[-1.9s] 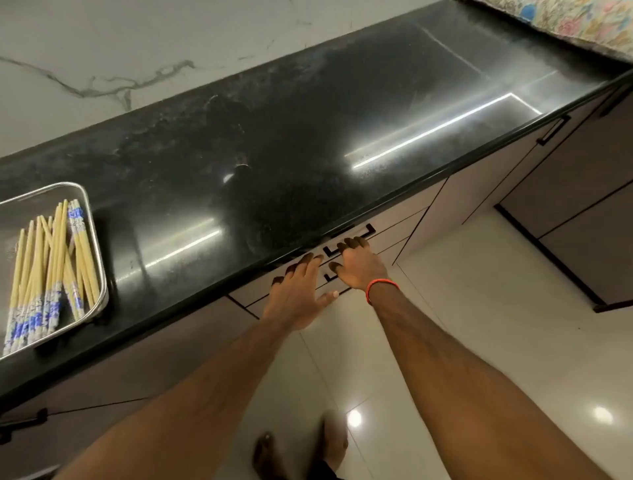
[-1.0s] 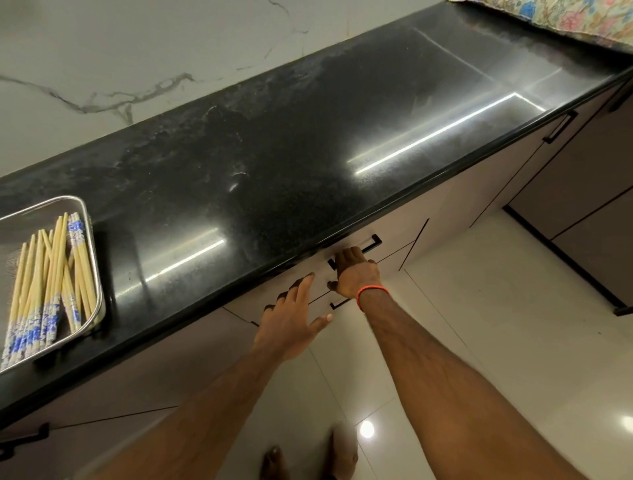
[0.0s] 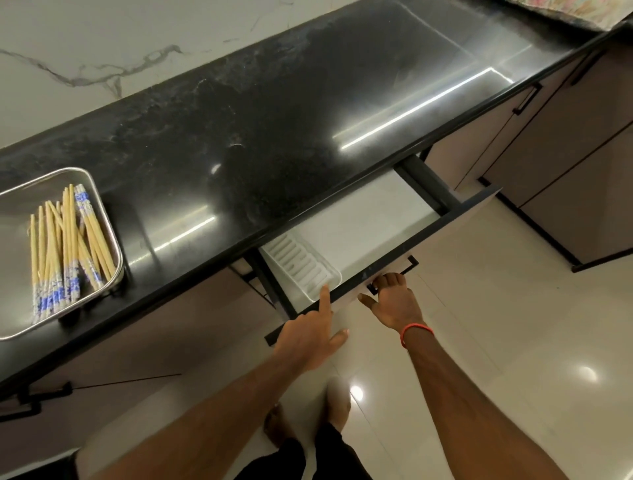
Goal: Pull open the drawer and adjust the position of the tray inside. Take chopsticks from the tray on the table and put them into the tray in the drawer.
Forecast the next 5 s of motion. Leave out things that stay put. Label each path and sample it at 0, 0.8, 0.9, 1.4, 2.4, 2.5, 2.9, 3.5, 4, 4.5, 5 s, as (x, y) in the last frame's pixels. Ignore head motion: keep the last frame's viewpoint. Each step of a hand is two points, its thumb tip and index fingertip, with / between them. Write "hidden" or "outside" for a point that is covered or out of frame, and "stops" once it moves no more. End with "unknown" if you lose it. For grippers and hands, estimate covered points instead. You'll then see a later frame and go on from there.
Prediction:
kitchen drawer with black handle: (364, 238) (377, 240) stops
clear and white plastic tray: (300, 265) (300, 265) (300, 265) (303, 283) (325, 278) (325, 278) (325, 278) (325, 278) (325, 278) hidden hidden
bunch of blue-patterned wooden chopsticks: hidden hidden hidden hidden hidden hidden hidden hidden (41, 240) outside outside
left hand: (349, 329)/(327, 283) (343, 352)/(329, 329) (331, 348)/(319, 343) (328, 376)/(320, 352) (161, 395)/(127, 348) (137, 390)/(99, 346) (80, 338)/(40, 309) (3, 295)/outside outside outside outside
right hand: (360, 296)/(374, 285) (350, 267)/(358, 265) (316, 283)/(330, 278) (304, 350)/(319, 343) (160, 373)/(176, 335) (127, 368)/(148, 330) (64, 304)/(89, 281) (45, 274)/(50, 262) (57, 271)/(51, 264) outside (26, 250)/(16, 244)

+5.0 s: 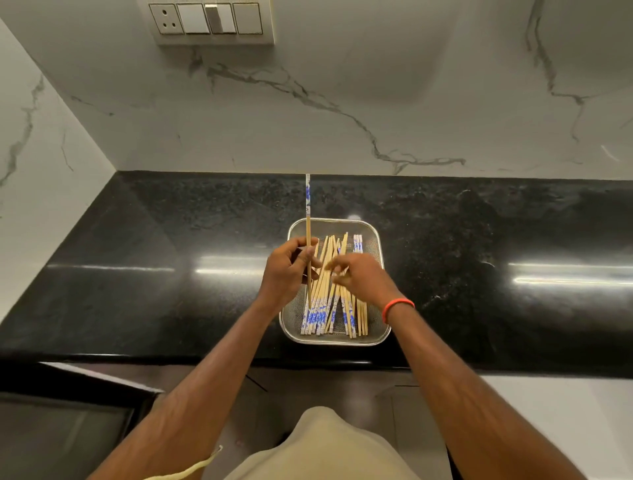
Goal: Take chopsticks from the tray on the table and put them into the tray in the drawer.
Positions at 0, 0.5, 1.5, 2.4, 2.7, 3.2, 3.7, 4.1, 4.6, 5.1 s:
bunch of blue-patterned wooden chopsticks: (308, 238) (298, 255) (327, 253) (302, 253) (304, 255) (305, 253) (312, 250) (337, 263) (382, 301) (457, 391)
left hand: (308, 248)/(315, 245) (297, 258)/(305, 256) (327, 249)/(335, 255) (304, 247)/(309, 252) (306, 249)/(311, 255) (303, 242)/(311, 250) (312, 240)/(320, 247) (337, 255)/(343, 262) (387, 298)/(394, 294) (458, 387)/(469, 386)
right hand: (333, 280)/(327, 270) (332, 296)/(323, 290) (327, 230)/(329, 224) (330, 289)/(319, 278) (331, 287)/(326, 280) (353, 261)/(349, 254) (352, 244)/(359, 230) (343, 256)/(354, 247) (388, 300)/(393, 286) (457, 391)/(466, 369)

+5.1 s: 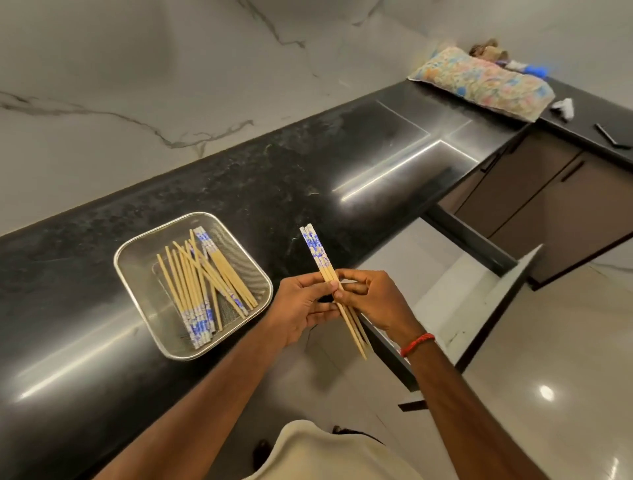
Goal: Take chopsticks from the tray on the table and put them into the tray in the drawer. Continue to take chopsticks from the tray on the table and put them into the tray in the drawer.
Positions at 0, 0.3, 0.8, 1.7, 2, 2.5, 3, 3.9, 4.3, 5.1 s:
bunch of blue-patterned wooden chopsticks: (333, 288) (368, 291) (420, 297) (394, 332) (394, 332) (393, 331) (394, 333) (400, 340) hidden hidden
left hand: (335, 286)/(340, 280) (369, 289)/(370, 283) (384, 290)/(386, 296) (383, 319)/(384, 325) (381, 320)/(383, 325) (378, 320)/(380, 327) (369, 319)/(371, 326) (328, 314)/(334, 319) (305, 297)/(311, 301) (157, 307)/(171, 303)
right hand: (335, 290)/(333, 271) (365, 294)/(362, 280) (413, 305)/(412, 300) (397, 336)/(393, 336) (402, 334)/(394, 333) (397, 330)/(394, 327) (405, 331)/(399, 331) (391, 321)/(396, 320) (338, 274)/(345, 273) (211, 309)/(215, 295)

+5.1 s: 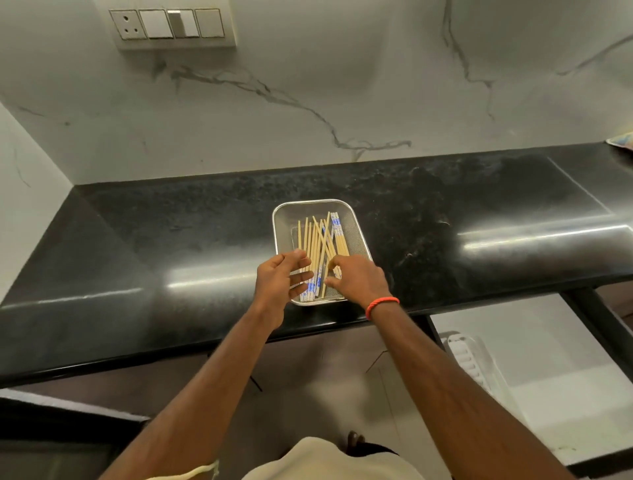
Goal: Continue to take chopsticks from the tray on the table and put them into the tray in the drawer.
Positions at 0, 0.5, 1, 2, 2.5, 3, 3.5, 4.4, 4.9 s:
bunch of blue-patterned wooden chopsticks: hidden (340, 253) (340, 240) (305, 257) (319, 248) (321, 251) (307, 253) (334, 260) (384, 288)
left hand: (298, 252)/(306, 255) (287, 253)/(292, 257) (303, 244)/(308, 248) (312, 259)/(308, 250) (318, 249)/(316, 244) (320, 250)/(320, 244) (312, 251)/(309, 246) (337, 261)/(334, 255) (387, 292)/(383, 283)
right hand: (325, 276)/(332, 268) (343, 263)/(345, 261) (341, 255)/(341, 238) (340, 264)/(341, 249) (329, 257)/(332, 245) (328, 255)/(329, 252) (332, 263)/(333, 251) (340, 275)/(343, 265) (384, 297)/(391, 289)

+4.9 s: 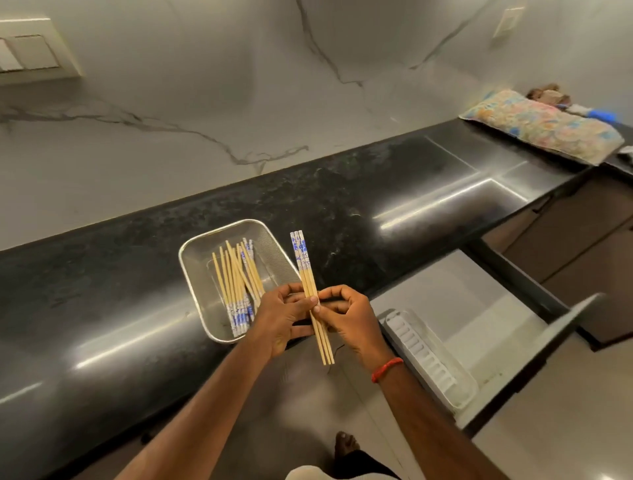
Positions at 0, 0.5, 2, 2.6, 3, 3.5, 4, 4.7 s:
bunch of blue-patterned wooden chopsticks: (313, 298) (366, 315) (426, 343) (417, 357) stops
left hand: (316, 300)/(311, 292) (373, 308)/(374, 308) (407, 316)/(408, 321) (398, 323)/(397, 329) (397, 324)/(396, 329) (397, 328)/(397, 333) (392, 325)/(394, 331) (389, 327)/(390, 334)
right hand: (314, 307)/(319, 297) (368, 329)/(376, 313) (431, 351)/(428, 342) (427, 352)/(427, 352) (427, 351)/(426, 350) (429, 355)/(425, 354) (426, 356)/(418, 346) (433, 360)/(420, 349)

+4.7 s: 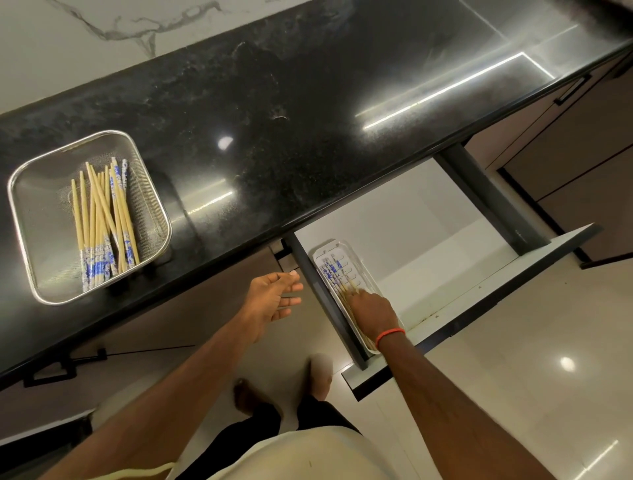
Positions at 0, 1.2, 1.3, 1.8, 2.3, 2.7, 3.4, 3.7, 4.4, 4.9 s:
bunch of blue-patterned wooden chopsticks: hidden hidden hidden hidden (110, 216) (100, 217) outside outside (14, 232) (24, 237)
left hand: (294, 273)/(299, 278) (220, 259)/(228, 263) (205, 256)/(213, 259) (84, 224)/(104, 227) (2, 222)/(26, 224) (4, 222)/(28, 223) outside/(2, 214) outside (5, 228)/(15, 213) (28, 226)/(35, 210)
right hand: (361, 301)/(351, 287) (327, 283)/(327, 281) (310, 267)/(311, 267) (124, 201)/(134, 200) (106, 236)/(114, 223) (102, 235)/(106, 209) (25, 215)/(16, 198) (82, 214)/(95, 199) (57, 224)/(62, 211) (14, 246)/(23, 239)

